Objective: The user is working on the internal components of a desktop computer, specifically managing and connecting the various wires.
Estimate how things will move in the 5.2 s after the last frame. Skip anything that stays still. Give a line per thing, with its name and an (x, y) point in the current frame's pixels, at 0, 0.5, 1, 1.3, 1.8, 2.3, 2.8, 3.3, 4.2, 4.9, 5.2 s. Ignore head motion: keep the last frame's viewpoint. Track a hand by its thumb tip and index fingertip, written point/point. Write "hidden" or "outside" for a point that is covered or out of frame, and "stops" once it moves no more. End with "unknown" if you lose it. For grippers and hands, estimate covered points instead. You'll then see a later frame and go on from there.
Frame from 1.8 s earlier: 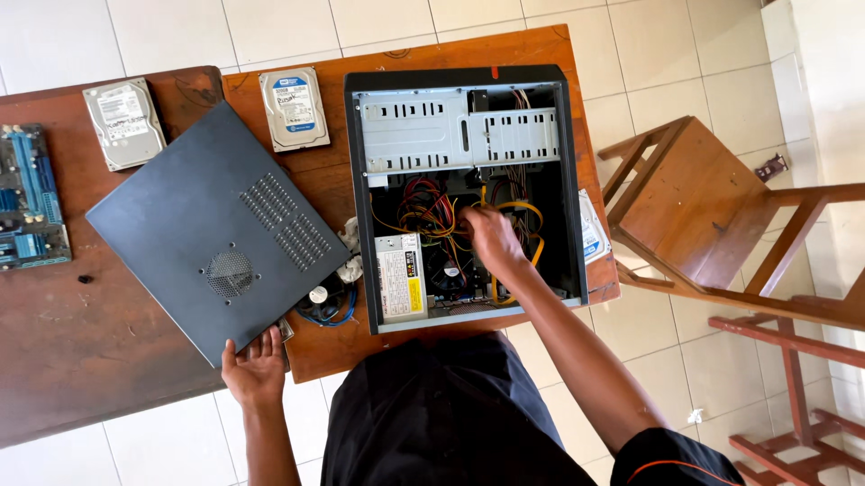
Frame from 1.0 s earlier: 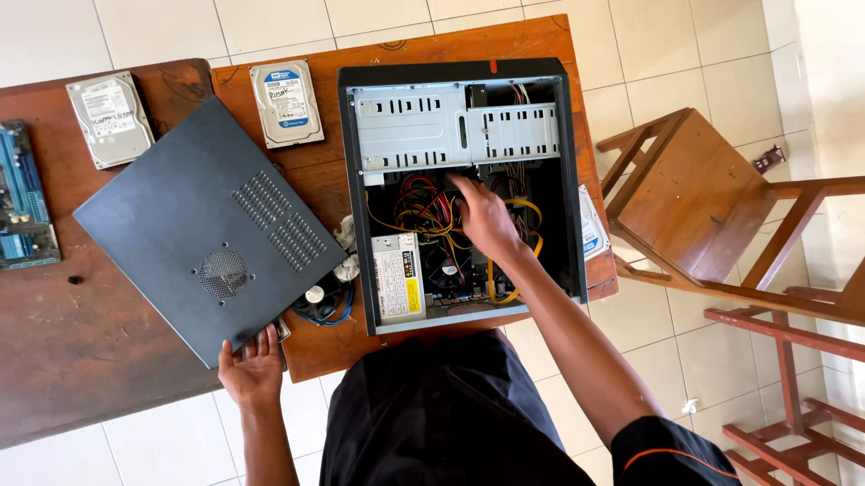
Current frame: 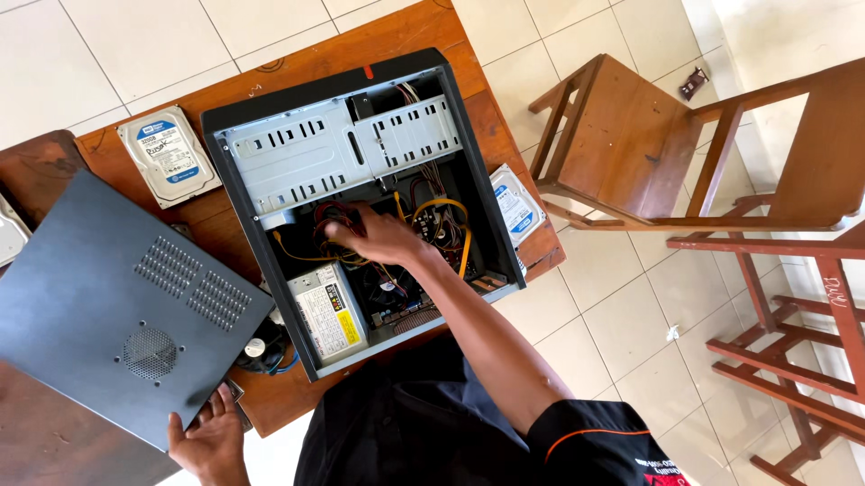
black case side panel: (115, 308) (114, 305) (117, 318) (108, 331) (69, 357) (101, 365) (112, 371) (89, 376) (178, 301) (164, 354) (136, 334)
left hand: (172, 414)/(183, 396) (176, 415)/(189, 399) (155, 423)/(163, 407) (142, 428)/(136, 411) (128, 449)/(122, 428) (138, 461)/(132, 437) (142, 470)/(138, 448) outside/(129, 467) (180, 448)/(173, 434) (155, 460)/(156, 430) (158, 442)/(161, 422)
right hand: (328, 229)/(350, 206) (326, 239)/(348, 210) (404, 275)/(404, 242) (507, 276)/(496, 265) (514, 272)/(503, 263) (510, 271)/(499, 263) (509, 271)/(496, 264) (509, 270)/(498, 262) (370, 339)/(353, 308) (286, 408)/(276, 364) (416, 259)/(407, 253)

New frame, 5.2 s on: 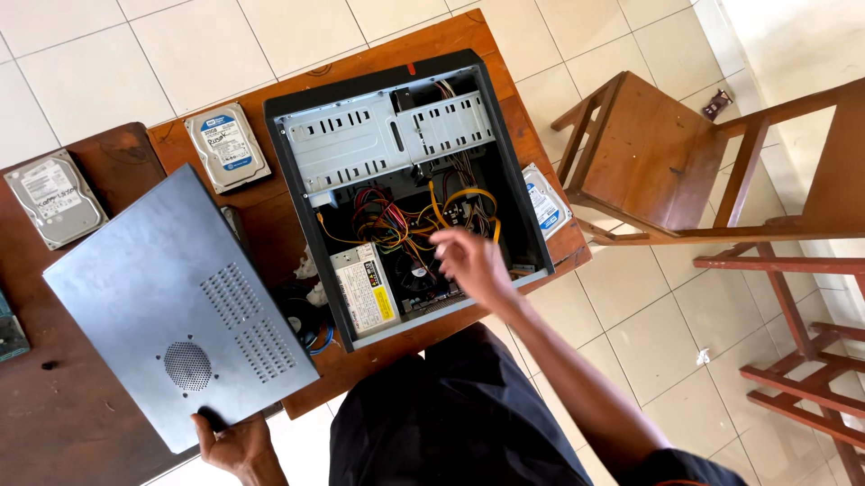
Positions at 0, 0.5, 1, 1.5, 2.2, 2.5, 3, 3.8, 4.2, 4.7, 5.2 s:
black case side panel: (182, 311) (197, 307) (195, 313) (190, 325) (166, 298) (382, 268) (427, 269) (429, 270) (422, 255) (419, 245) (415, 223)
left hand: (195, 413)/(199, 396) (203, 402)/(206, 389) (204, 401)/(203, 388) (201, 410)/(200, 399) (206, 433)/(200, 402) (300, 391)/(291, 360) (364, 382)/(371, 382) (359, 376)/(371, 385) (361, 375)/(359, 409) (349, 361)/(371, 370) (339, 345)/(333, 350)
right hand: (444, 244)/(435, 239) (396, 224)/(404, 232) (393, 223)/(402, 228) (392, 230)/(401, 227) (336, 340)/(329, 325) (501, 304)/(506, 258) (531, 303)/(543, 265) (524, 300)/(555, 252) (521, 284)/(549, 258) (525, 272)/(543, 255) (523, 295)/(528, 296)

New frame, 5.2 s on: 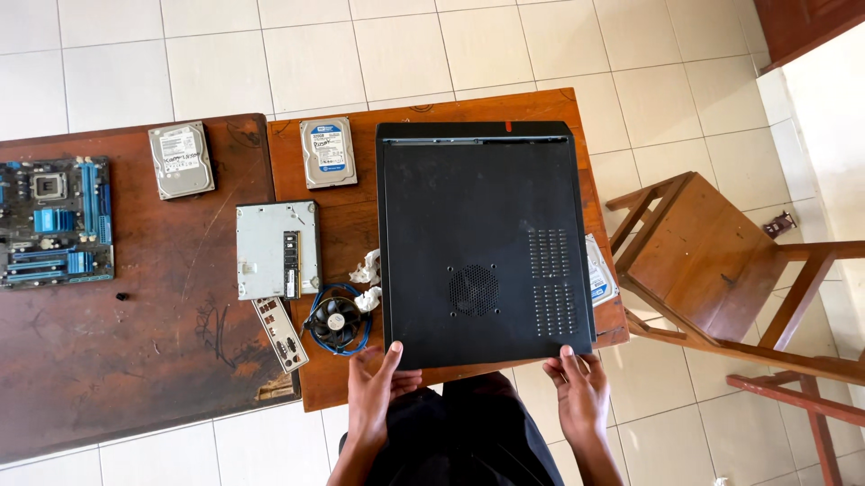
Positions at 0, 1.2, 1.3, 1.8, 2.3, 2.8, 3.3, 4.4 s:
left hand: (396, 342)/(383, 348) (404, 366)/(380, 339) (405, 366)/(380, 342) (413, 366)/(387, 347) (397, 403)/(386, 374) (450, 411)/(462, 400) (530, 432)/(533, 419) (434, 366)/(444, 355)
right hand: (568, 348)/(571, 352) (566, 337)/(566, 341) (569, 336)/(567, 341) (596, 327)/(597, 320) (579, 311)/(580, 305) (599, 339)/(602, 335) (526, 419)/(524, 417) (556, 338)/(552, 342)

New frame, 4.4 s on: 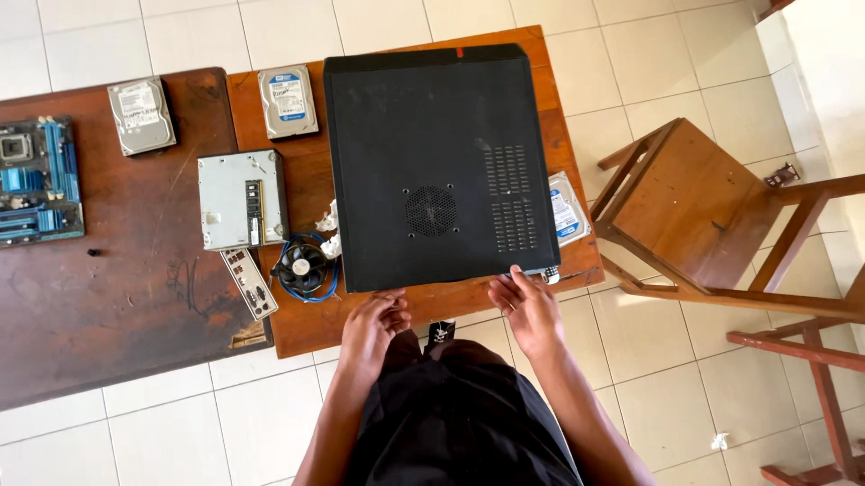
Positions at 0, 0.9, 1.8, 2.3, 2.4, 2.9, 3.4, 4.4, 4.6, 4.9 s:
black case side panel: (443, 173) (442, 175) (449, 194) (521, 180) (535, 176) (351, 183) (264, 215) (268, 250) (265, 253) (248, 257)
left hand: (390, 300)/(402, 291) (357, 300)/(356, 310) (361, 305)/(348, 318) (394, 277)/(399, 291) (408, 259)/(413, 271) (255, 250)/(268, 252) (177, 274)/(205, 285) (190, 309)/(213, 316) (192, 312)/(213, 319) (190, 323)/(208, 317)
right hand: (514, 269)/(513, 275) (504, 247)/(518, 237) (510, 269)/(522, 254) (567, 274)/(575, 272) (580, 275)/(587, 273) (446, 278)/(465, 288) (457, 225)/(449, 223) (461, 170)/(460, 180) stops

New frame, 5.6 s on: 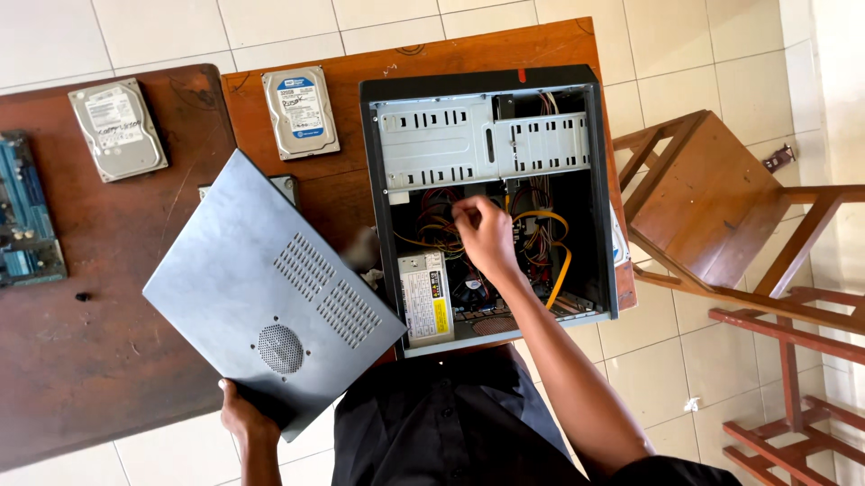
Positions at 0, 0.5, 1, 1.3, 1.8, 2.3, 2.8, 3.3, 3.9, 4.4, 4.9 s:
black case side panel: (270, 297) (268, 294) (259, 287) (262, 292) (269, 282) (265, 288) (260, 282) (245, 289) (242, 279) (226, 272) (221, 280)
left hand: (223, 376)/(241, 376) (217, 375)/(238, 373) (205, 369)/(229, 371) (204, 370)/(227, 372) (220, 365)/(239, 365) (227, 369)/(244, 364) (203, 363)/(227, 361) (175, 371)/(209, 373) (182, 378)/(191, 370) (166, 373)/(154, 369) (258, 328)/(267, 303)
right hand: (458, 217)/(456, 211) (487, 214)/(477, 212) (505, 204)/(514, 203) (508, 203)/(509, 201) (604, 287)/(599, 275) (522, 312)/(520, 286) (531, 279)/(528, 269) (503, 268)/(498, 262) (506, 269)/(501, 265) (489, 261)/(483, 255) (431, 263)/(429, 243)

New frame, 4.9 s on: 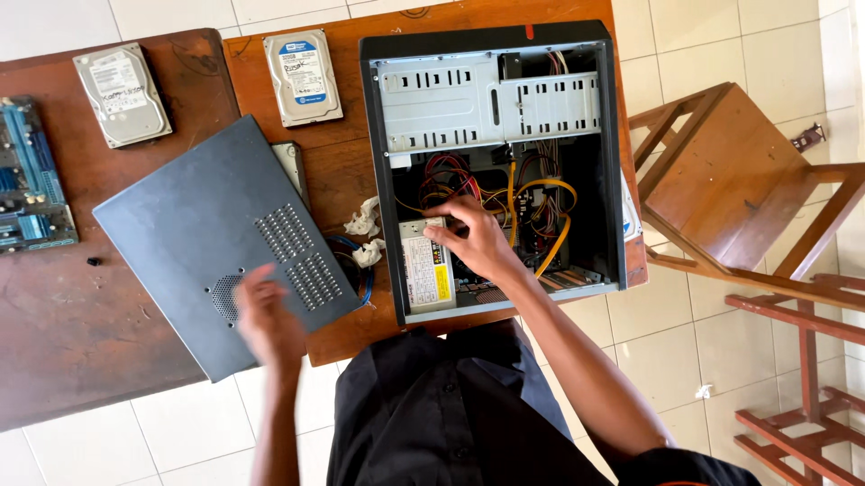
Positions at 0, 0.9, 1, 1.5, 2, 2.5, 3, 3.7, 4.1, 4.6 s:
black desktop computer case: (492, 173) (492, 165) (495, 156) (500, 146) (497, 146) (501, 159) (505, 179) (506, 181) (502, 180) (494, 179)
left hand: (255, 294)/(264, 269) (426, 258)/(379, 232) (429, 256)/(379, 231) (423, 255)/(379, 233) (425, 255)/(377, 233) (433, 259)/(383, 231) (436, 260)/(384, 241) (437, 262)/(387, 244) (431, 263)/(385, 244) (426, 263)/(381, 244)
right hand: (428, 230)/(427, 211) (458, 217)/(438, 208) (472, 209)/(453, 203) (496, 272)/(485, 264) (458, 218)/(404, 199) (459, 220)/(411, 208) (496, 233)/(470, 215) (482, 224)/(479, 188) (456, 195)/(459, 173) (479, 201)/(473, 182)

